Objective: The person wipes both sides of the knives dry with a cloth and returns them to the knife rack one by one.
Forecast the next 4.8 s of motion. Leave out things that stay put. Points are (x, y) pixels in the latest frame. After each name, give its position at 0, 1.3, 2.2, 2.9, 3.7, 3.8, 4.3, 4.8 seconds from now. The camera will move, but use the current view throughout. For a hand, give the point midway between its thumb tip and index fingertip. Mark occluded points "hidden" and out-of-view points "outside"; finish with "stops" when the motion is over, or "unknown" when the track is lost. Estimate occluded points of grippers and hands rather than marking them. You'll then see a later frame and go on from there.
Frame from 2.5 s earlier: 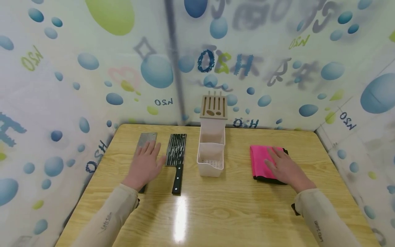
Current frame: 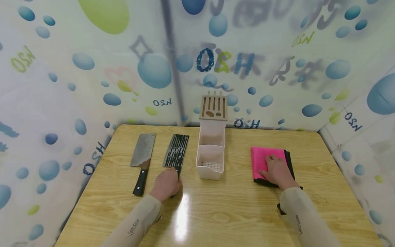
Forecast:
black striped cleaver: (175, 156) (172, 142) (179, 126) (200, 128) (207, 130) (207, 130) (208, 132) (206, 135)
pink cloth with black trim: (270, 163) (266, 168) (243, 146) (231, 132) (224, 122) stops
left hand: (172, 179) (160, 163) (168, 150) (188, 155) (197, 157) (197, 157) (198, 157) (198, 153)
right hand: (260, 165) (261, 168) (243, 141) (231, 128) (225, 116) (223, 117) (217, 120) (212, 127)

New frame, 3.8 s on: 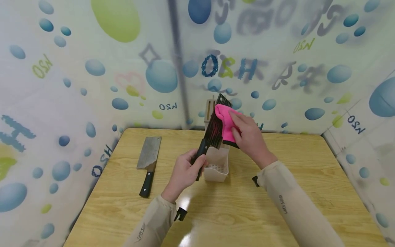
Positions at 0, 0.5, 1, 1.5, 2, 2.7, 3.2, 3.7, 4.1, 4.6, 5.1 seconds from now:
pink cloth with black trim: (228, 123) (226, 123) (225, 123) (221, 125) (222, 124) (220, 126) (220, 124) (224, 120) (225, 115) stops
right hand: (227, 120) (222, 123) (217, 129) (212, 135) (213, 130) (211, 134) (212, 131) (216, 123) (219, 116) (223, 110) (221, 114)

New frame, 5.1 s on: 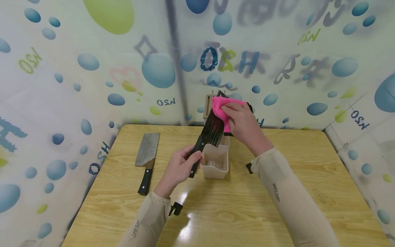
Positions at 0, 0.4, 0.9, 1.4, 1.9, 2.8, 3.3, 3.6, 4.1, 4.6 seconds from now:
black striped cleaver: (212, 130) (209, 128) (210, 128) (211, 127) (208, 126) (206, 121) stops
pink cloth with black trim: (227, 110) (224, 114) (227, 111) (232, 108) (230, 113) (224, 115) (224, 114) (223, 118) (221, 123) (223, 117)
left hand: (199, 155) (197, 151) (196, 152) (195, 153) (194, 151) (194, 145) stops
right hand: (221, 111) (215, 118) (221, 112) (227, 108) (223, 115) (217, 118) (217, 118) (214, 124) (212, 129) (216, 120)

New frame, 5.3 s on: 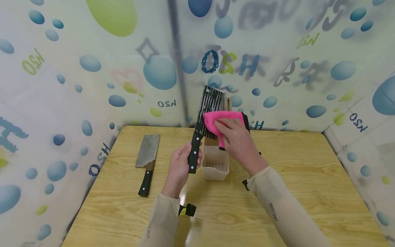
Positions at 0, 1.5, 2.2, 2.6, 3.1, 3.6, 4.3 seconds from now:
pink cloth with black trim: (222, 122) (219, 123) (218, 128) (215, 132) (215, 135) (219, 132) (222, 126)
right hand: (214, 127) (211, 128) (209, 136) (205, 142) (203, 147) (209, 142) (214, 134)

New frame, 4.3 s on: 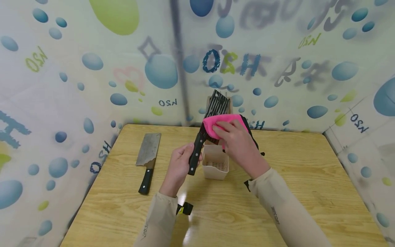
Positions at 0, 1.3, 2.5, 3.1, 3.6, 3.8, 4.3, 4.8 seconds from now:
black striped cleaver: (209, 126) (207, 126) (214, 132) (210, 134) (210, 135) (212, 134) stops
pink cloth with black trim: (223, 125) (222, 127) (234, 110) (225, 124) (223, 124) (226, 120) (229, 111) (233, 107)
left hand: (195, 145) (192, 145) (196, 152) (194, 153) (194, 154) (195, 153) (195, 157) (194, 156)
right hand: (214, 133) (215, 134) (227, 115) (216, 130) (215, 131) (218, 126) (222, 114) (228, 110)

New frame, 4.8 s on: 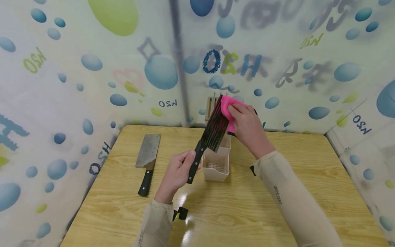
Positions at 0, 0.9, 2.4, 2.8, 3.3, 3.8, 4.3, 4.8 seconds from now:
black striped cleaver: (214, 133) (208, 128) (204, 125) (207, 128) (211, 130) (213, 132) (211, 131) (208, 131)
pink cloth with black trim: (233, 108) (228, 120) (223, 130) (228, 121) (234, 111) (232, 104) (224, 111) (219, 122)
left hand: (194, 158) (191, 154) (189, 149) (192, 150) (191, 157) (196, 158) (194, 155) (194, 152)
right hand: (228, 111) (219, 124) (216, 136) (221, 126) (225, 114) (227, 107) (217, 115) (210, 130)

